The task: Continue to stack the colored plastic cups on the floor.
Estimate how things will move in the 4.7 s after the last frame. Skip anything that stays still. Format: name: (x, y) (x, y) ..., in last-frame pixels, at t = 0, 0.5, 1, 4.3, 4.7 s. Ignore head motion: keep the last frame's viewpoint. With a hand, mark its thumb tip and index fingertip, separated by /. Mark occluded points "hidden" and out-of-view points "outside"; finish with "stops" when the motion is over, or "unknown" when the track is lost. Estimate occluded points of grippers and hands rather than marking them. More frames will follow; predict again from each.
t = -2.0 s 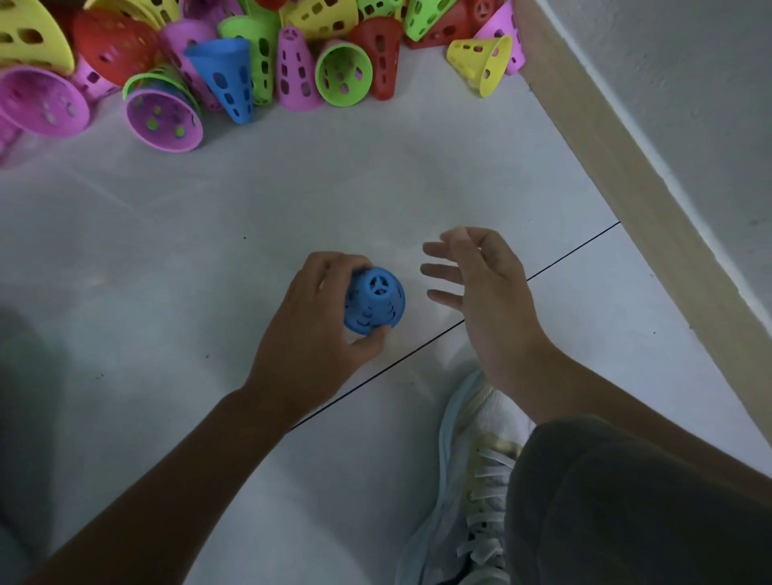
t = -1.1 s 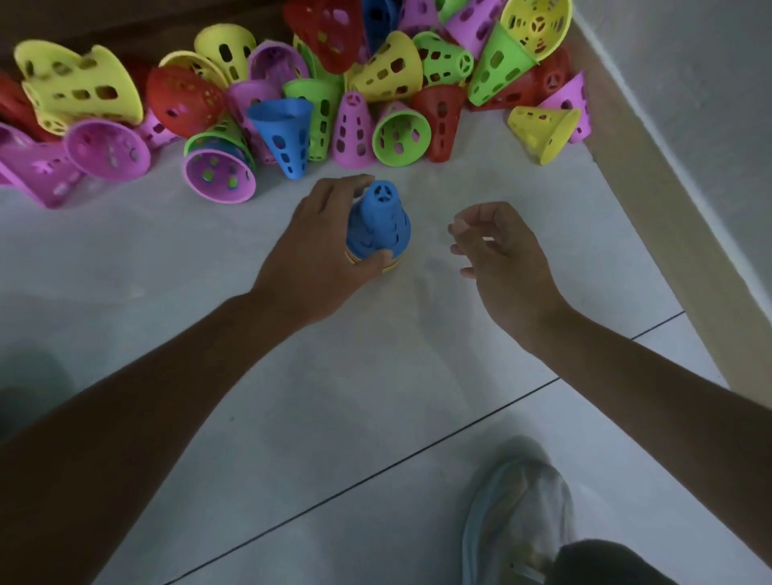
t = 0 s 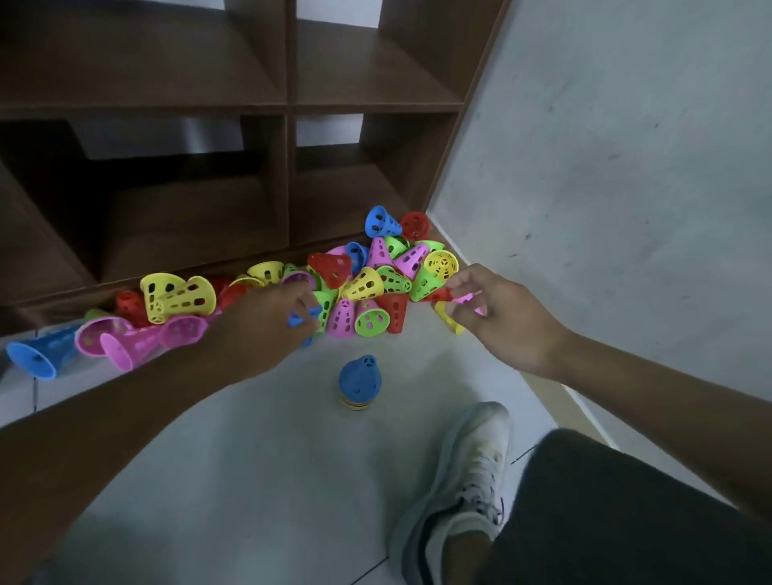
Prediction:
red plastic cup: (329, 268) (329, 268) (329, 268) (352, 404) (373, 387)
green plastic cup: (393, 280) (393, 280) (393, 280) (388, 309) (396, 319)
green plastic cup: (426, 283) (426, 283) (423, 285) (420, 300) (427, 310)
yellow plastic cup: (440, 264) (440, 264) (441, 257) (443, 295) (449, 305)
left hand: (313, 323)/(315, 305) (351, 311)/(349, 284) (365, 283)/(355, 251) (378, 352)/(379, 387) (369, 352)/(382, 376)
right hand: (447, 305)/(447, 288) (461, 301)/(461, 282) (411, 289)/(413, 259) (401, 316)/(408, 309) unknown

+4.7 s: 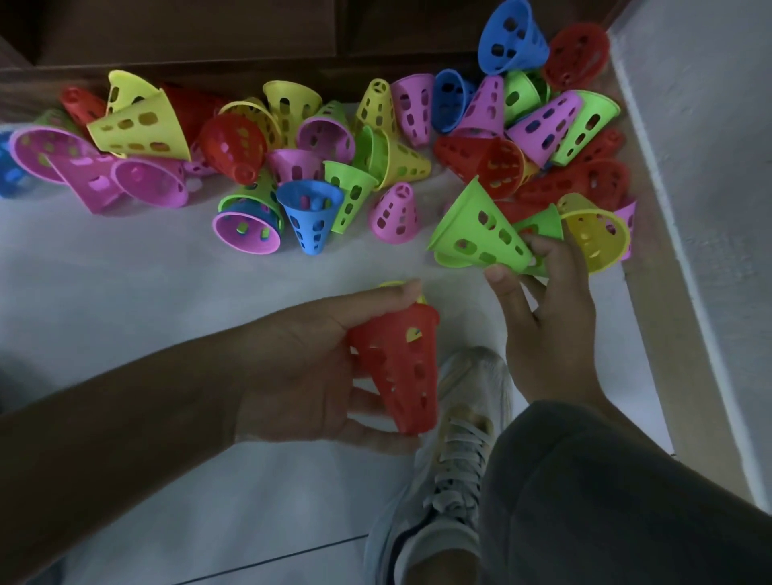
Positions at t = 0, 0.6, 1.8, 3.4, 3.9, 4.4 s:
red plastic cup: (399, 362) (398, 318) (398, 318) hidden hidden hidden
green plastic cup: (482, 233) (494, 265) (433, 283) (393, 317) (393, 317) hidden
green plastic cup: (544, 229) (558, 265) (550, 287) hidden (526, 253) (506, 256)
yellow plastic cup: (597, 236) (608, 273) (627, 277) hidden (409, 240) (401, 314)
left hand: (411, 297)/(422, 346) (399, 267)/(401, 342) (447, 316)/(437, 254) unknown

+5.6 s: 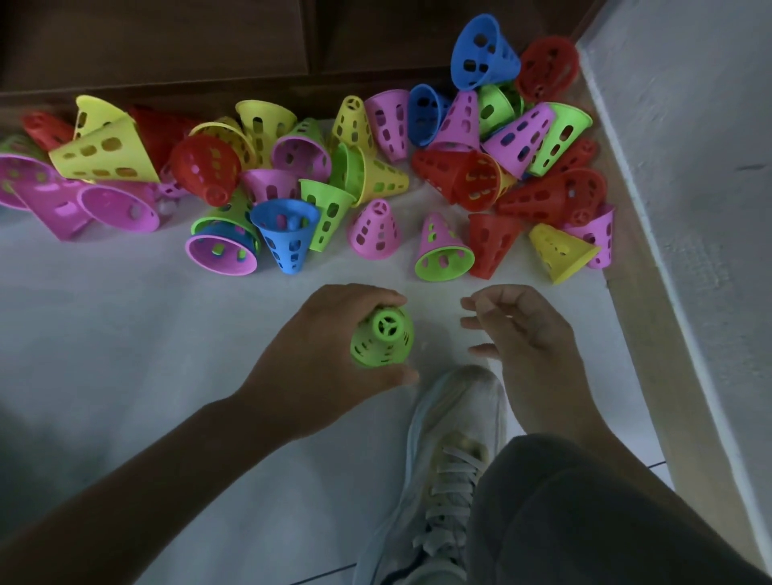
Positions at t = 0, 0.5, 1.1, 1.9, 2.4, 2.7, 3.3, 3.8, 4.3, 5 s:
pink plastic cup: (374, 229) (374, 229) (383, 225) (357, 230) (370, 298) (370, 323) (370, 323) hidden hidden hidden
nested pink and green cups: (442, 250) (442, 250) (442, 250) (439, 243) (440, 230) (435, 225) (389, 232) (382, 304) (374, 321) hidden
red plastic cup: (490, 242) (490, 242) (478, 238) (479, 252) (475, 253) (482, 241) (466, 234) (476, 241) (434, 258) (385, 332)
left hand: (418, 377)/(402, 304) (405, 256)/(400, 231) (394, 241)/(397, 210) (363, 216)/(352, 175) (402, 294)/(389, 236) (420, 319)/(392, 272) (417, 257)/(399, 253) (413, 351)/(383, 285) (412, 354)/(382, 253) (426, 353)/(412, 287)
right hand: (481, 305)/(475, 302) (459, 267)/(490, 221) (469, 258)/(473, 230) (474, 263)/(483, 264) (470, 272)/(483, 280) (465, 279)/(487, 283) (446, 285)/(460, 263) (504, 239)/(501, 213) (496, 237)/(449, 223) (495, 242)/(471, 231)

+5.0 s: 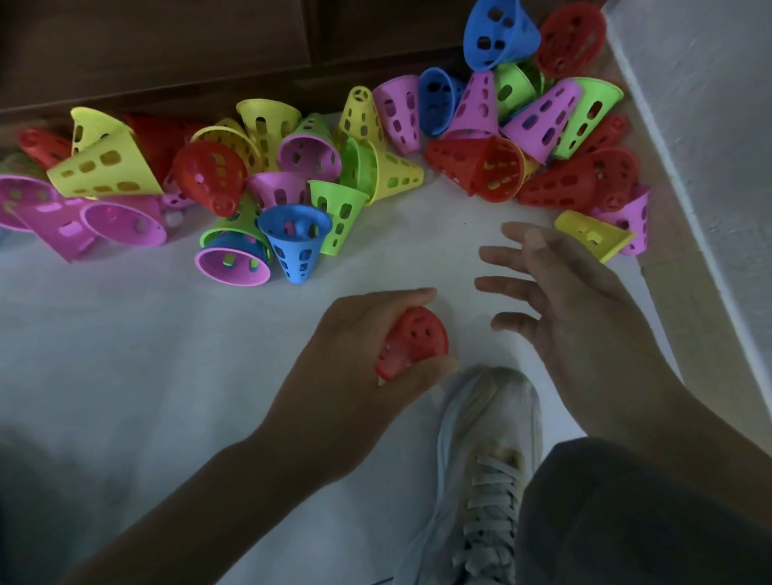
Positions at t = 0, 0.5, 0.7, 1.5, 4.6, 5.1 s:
nested yellow and red cups: (501, 169) (501, 169) (501, 169) (512, 161) hidden (311, 267)
green plastic cup: (337, 213) (337, 213) (337, 213) hidden hidden (320, 358)
nested yellow and green cups: (382, 171) (382, 171) (382, 171) (384, 166) hidden (353, 227)
left hand: (464, 370)/(442, 295) (411, 240)/(402, 220) (381, 210)/(361, 183) (368, 199)/(388, 155) unknown
right hand: (531, 240)/(502, 228) (503, 211)/(494, 206) (498, 210)/(504, 182) (507, 187)/(530, 136) unknown

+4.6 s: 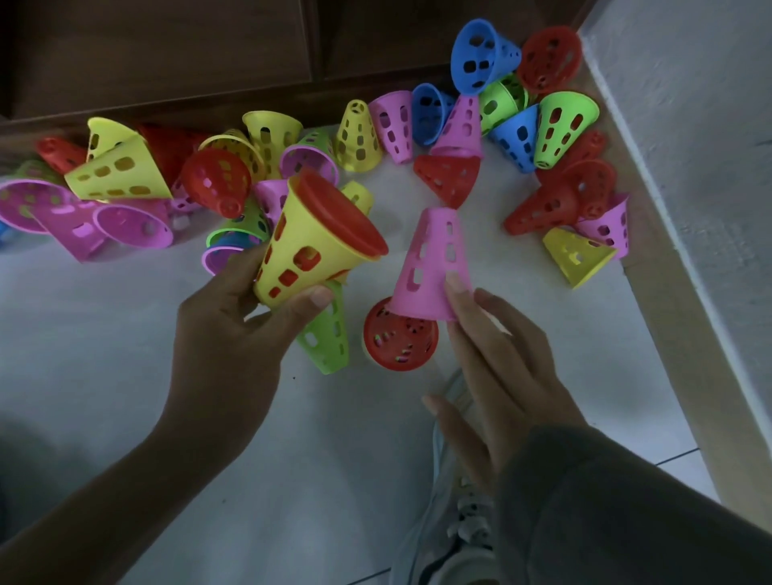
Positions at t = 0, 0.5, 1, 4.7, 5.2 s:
nested yellow and red cups: hidden (316, 250) (344, 271) (392, 389) (392, 389)
green plastic cup: hidden (322, 339) (325, 360) hidden (406, 328)
nested yellow and green cups: hidden (353, 218) (378, 235) hidden hidden

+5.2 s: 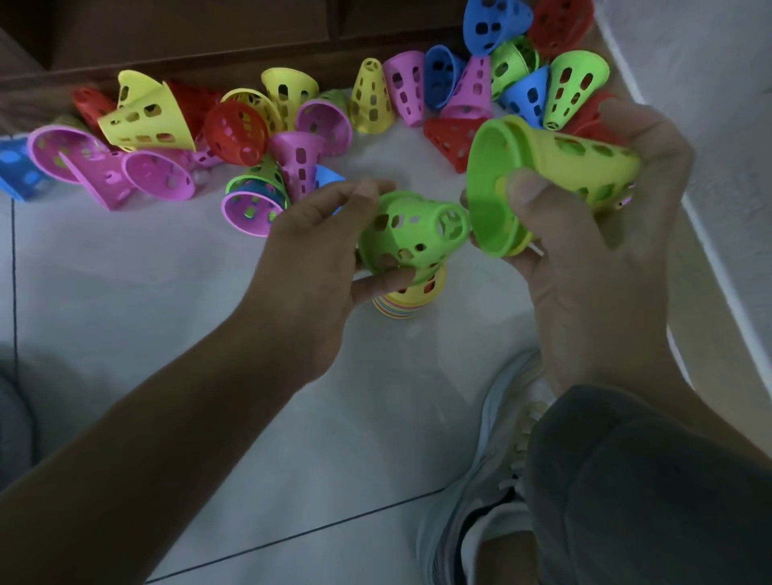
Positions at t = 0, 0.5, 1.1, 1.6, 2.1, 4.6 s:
green plastic cup: (413, 233) (392, 270) hidden hidden hidden hidden
nested yellow and green cups: hidden (451, 228) (413, 265) stops
red plastic cup: (452, 140) (452, 140) (452, 140) (452, 140) (468, 139) (447, 181)
yellow plastic cup: hidden (587, 214) (587, 214) (587, 214) (587, 214) (522, 198)
red plastic cup: hidden (560, 165) (560, 165) (560, 165) (560, 165) (533, 116)
left hand: (376, 191)/(400, 192) (343, 193)/(392, 208) (345, 193)/(376, 212) (443, 140)/(424, 161) (454, 164)/(472, 116) (434, 152)/(449, 145)

